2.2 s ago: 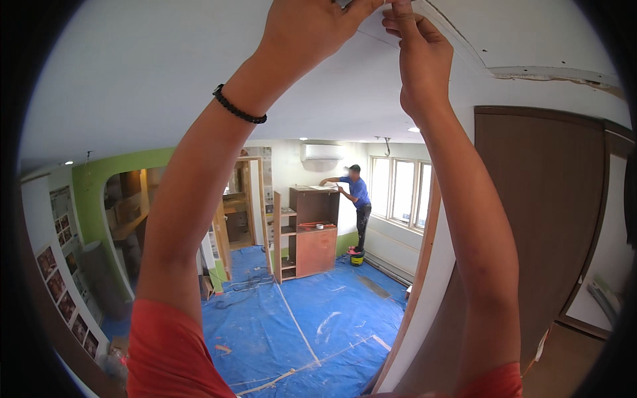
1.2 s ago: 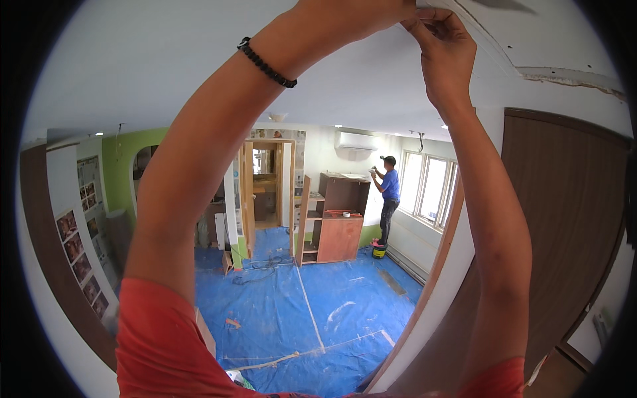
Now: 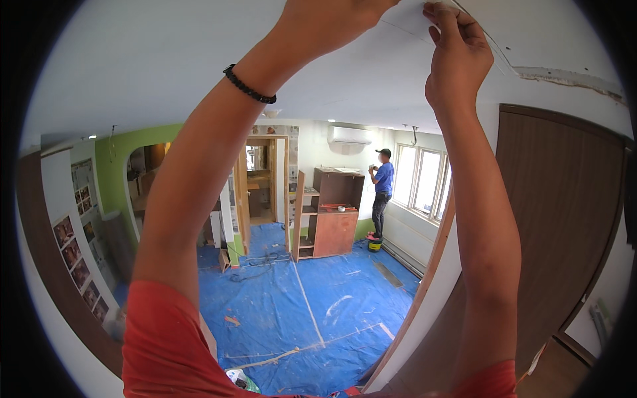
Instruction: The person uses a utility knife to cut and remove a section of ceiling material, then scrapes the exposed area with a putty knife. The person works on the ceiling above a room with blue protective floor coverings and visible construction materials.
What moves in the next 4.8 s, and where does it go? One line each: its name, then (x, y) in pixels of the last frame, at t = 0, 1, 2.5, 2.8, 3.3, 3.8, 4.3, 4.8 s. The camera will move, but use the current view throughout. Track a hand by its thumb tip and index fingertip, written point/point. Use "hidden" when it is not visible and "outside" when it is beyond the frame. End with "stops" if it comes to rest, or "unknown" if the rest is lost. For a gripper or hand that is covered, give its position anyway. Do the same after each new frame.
flat metal scraper blade: hidden hidden outside hidden hidden hidden hidden (300, 321)
left hand: outside outside outside outside outside outside outside (308, 331)/(308, 325)
right hand: (441, 6)/(436, 10) (412, 9)/(426, 21) (428, 15)/(436, 21) (421, 18)/(438, 23) (425, 11)/(435, 18) outside/(428, 10) (418, 37)/(415, 41) (376, 349)/(376, 341)

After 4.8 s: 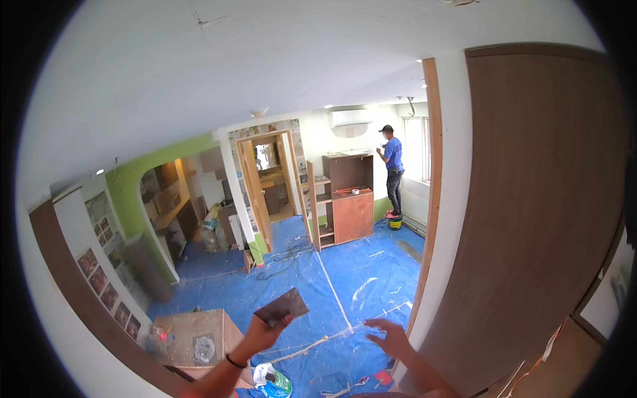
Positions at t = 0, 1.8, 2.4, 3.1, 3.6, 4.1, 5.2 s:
flat metal scraper blade: (282, 307) hidden (116, 23) (174, 20) (290, 110) (301, 235) hidden
left hand: (290, 317)/(290, 311) (108, 12)/(107, 2) (215, 33)/(200, 36) outside (298, 136)/(297, 125) (302, 245)/(304, 228) (190, 26)/(203, 4)
right hand: (368, 334)/(368, 325) (450, 281)/(449, 271) (475, 276)/(474, 269) (488, 275)/(490, 266) (458, 157)/(457, 142) (428, 155)/(427, 141) outside

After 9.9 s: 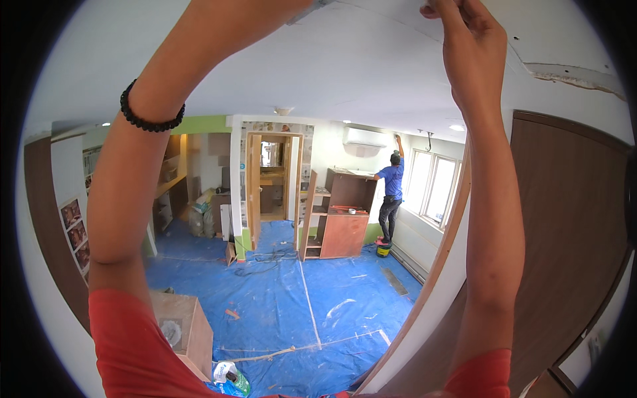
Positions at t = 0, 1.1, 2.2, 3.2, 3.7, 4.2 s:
flat metal scraper blade: (312, 9) hidden outside outside outside outside
left hand: outside outside outside (454, 3)/(436, 3) outside outside
right hand: outside/(431, 9) (424, 6)/(435, 25) (394, 10)/(382, 32) outside/(397, 5) outside/(351, 8) outside/(349, 6)

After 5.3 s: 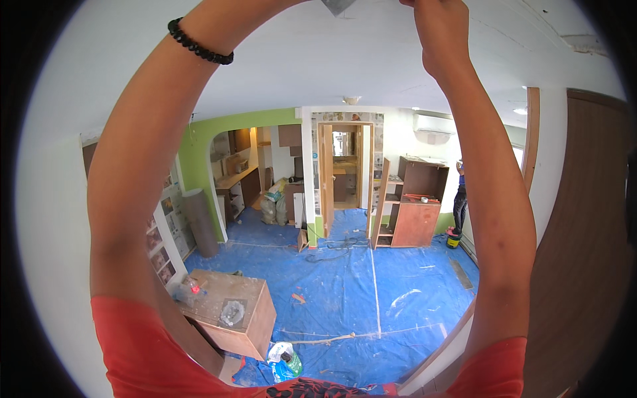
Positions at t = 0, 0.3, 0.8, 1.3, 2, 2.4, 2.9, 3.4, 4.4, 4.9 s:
flat metal scraper blade: (337, 5) (343, 11) (334, 11) (381, 17) (362, 12) (349, 91) (357, 336) outside outside hidden
left hand: outside outside outside outside outside (335, 57)/(333, 38) (365, 329)/(364, 331) (417, 392)/(403, 397) outside unknown
right hand: outside outside outside outside outside (474, 93)/(473, 99) (407, 380)/(408, 383) outside outside outside

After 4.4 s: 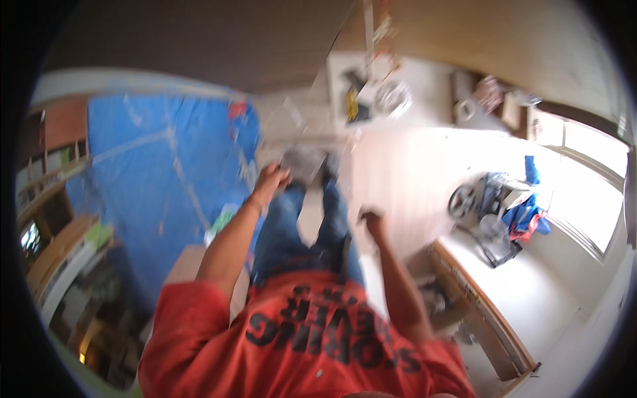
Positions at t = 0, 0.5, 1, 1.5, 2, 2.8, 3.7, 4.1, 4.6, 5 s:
flat metal scraper blade: (303, 166) (534, 67) hidden hidden hidden hidden hidden hidden hidden hidden
yellow utility knife: (351, 103) (351, 103) (351, 103) (351, 103) (351, 103) (313, 166) (168, 251) (134, 273) hidden hidden
left hand: (289, 169)/(289, 169) (489, 66)/(482, 57) unknown
right hand: (364, 212)/(359, 213) (368, 210)/(366, 207) (398, 205)/(395, 203) (381, 187)/(380, 190) (353, 113)/(362, 112) (319, 168)/(313, 167) (156, 252)/(139, 212) (114, 288)/(105, 254) unknown

